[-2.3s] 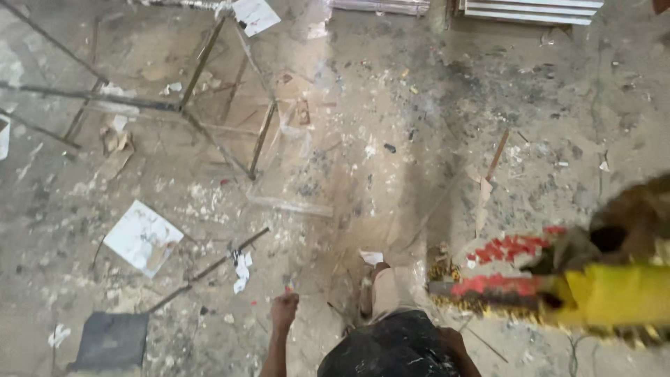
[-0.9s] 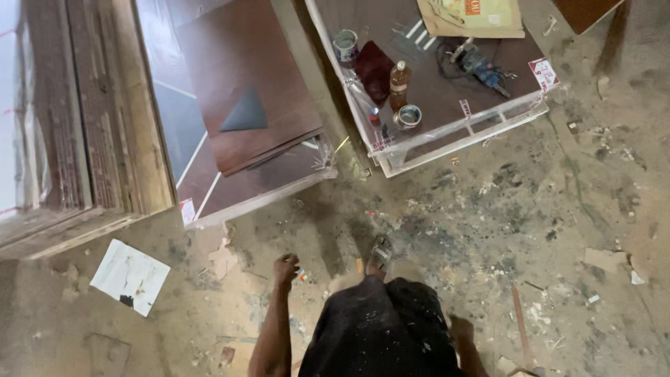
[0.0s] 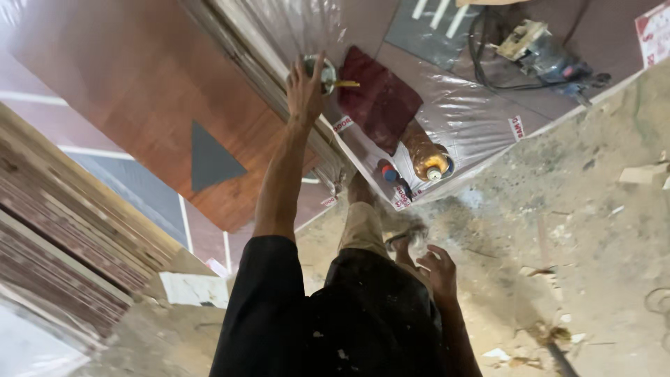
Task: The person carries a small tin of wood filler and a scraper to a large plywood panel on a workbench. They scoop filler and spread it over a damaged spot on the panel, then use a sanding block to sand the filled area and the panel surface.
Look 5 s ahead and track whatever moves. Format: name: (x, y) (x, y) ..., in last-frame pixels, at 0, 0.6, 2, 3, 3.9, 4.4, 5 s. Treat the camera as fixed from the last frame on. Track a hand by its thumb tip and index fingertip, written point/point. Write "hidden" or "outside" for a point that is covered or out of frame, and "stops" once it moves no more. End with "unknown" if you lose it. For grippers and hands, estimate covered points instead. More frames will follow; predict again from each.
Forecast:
purple tin of wood filler: (319, 75) (517, 350) outside outside outside outside outside
thin yellow scooping stick: (344, 84) outside outside outside outside outside outside
left hand: (327, 84)/(320, 33) (483, 376)/(509, 315) outside outside outside outside outside
right hand: (415, 253)/(420, 238) (517, 301)/(508, 284) outside outside outside outside outside

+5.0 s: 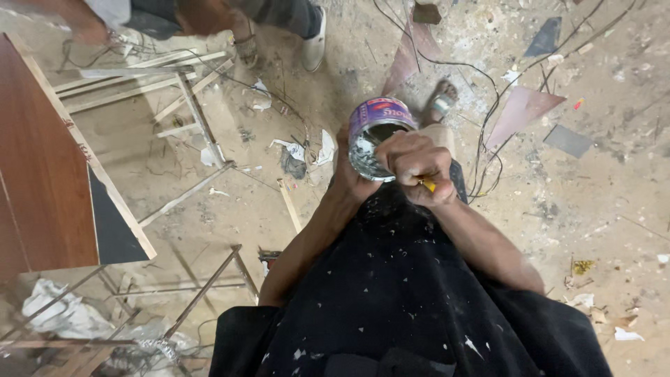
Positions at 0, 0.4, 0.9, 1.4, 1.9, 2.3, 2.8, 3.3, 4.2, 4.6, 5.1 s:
purple tin of wood filler: (380, 136) (444, 48) outside outside outside outside outside outside outside outside outside
thin yellow scooping stick: (414, 173) outside outside outside outside outside hidden hidden outside outside outside
left hand: (343, 123)/(388, 119) (402, 20)/(443, 29) outside outside outside outside outside outside outside outside outside
right hand: (465, 186)/(423, 179) outside/(541, 26) outside unknown

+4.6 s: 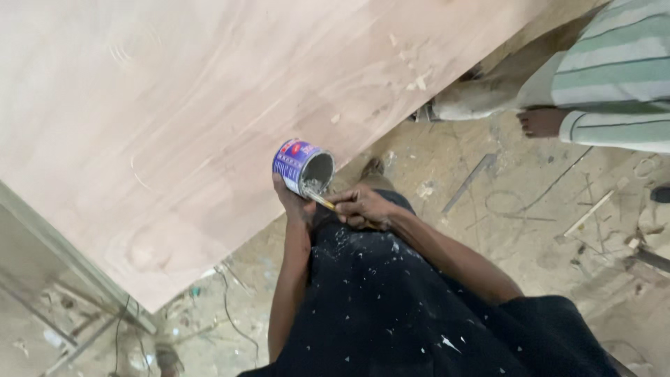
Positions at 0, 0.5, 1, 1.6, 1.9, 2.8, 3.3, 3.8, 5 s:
purple tin of wood filler: (303, 169) (289, 156) (290, 164) (300, 167) (300, 167) (310, 175) (273, 225) (236, 353) outside
thin yellow scooping stick: (327, 204) (333, 180) (360, 154) (376, 150) (377, 152) (352, 187) (308, 201) (229, 328) outside
left hand: (272, 174)/(293, 154) (254, 161)/(280, 139) (254, 168)/(274, 147) (262, 171)/(285, 151) (263, 171)/(286, 151) (275, 180)/(296, 162) (247, 242)/(249, 218) outside/(228, 350) outside
right hand: (338, 207)/(323, 200) (351, 188)/(336, 178) (365, 162)/(358, 150) (380, 157)/(382, 146) (380, 154)/(381, 151) (371, 197)/(361, 191) (321, 181)/(309, 177) (215, 263)/(223, 260) outside

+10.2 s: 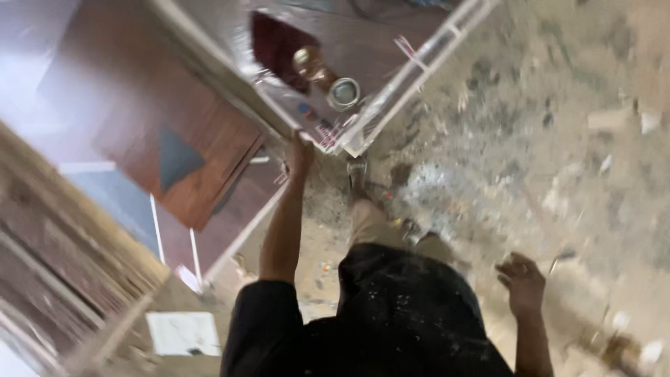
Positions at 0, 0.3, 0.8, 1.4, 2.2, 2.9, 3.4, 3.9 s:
small red and blue tube: (307, 112) (307, 106) (444, 242) outside outside outside outside outside
left hand: (315, 131)/(301, 113) (315, 95)/(312, 92) (430, 244)/(444, 237) outside outside outside outside outside
right hand: (511, 255)/(508, 245) (464, 285)/(464, 282) (440, 252)/(442, 244) outside outside outside outside outside

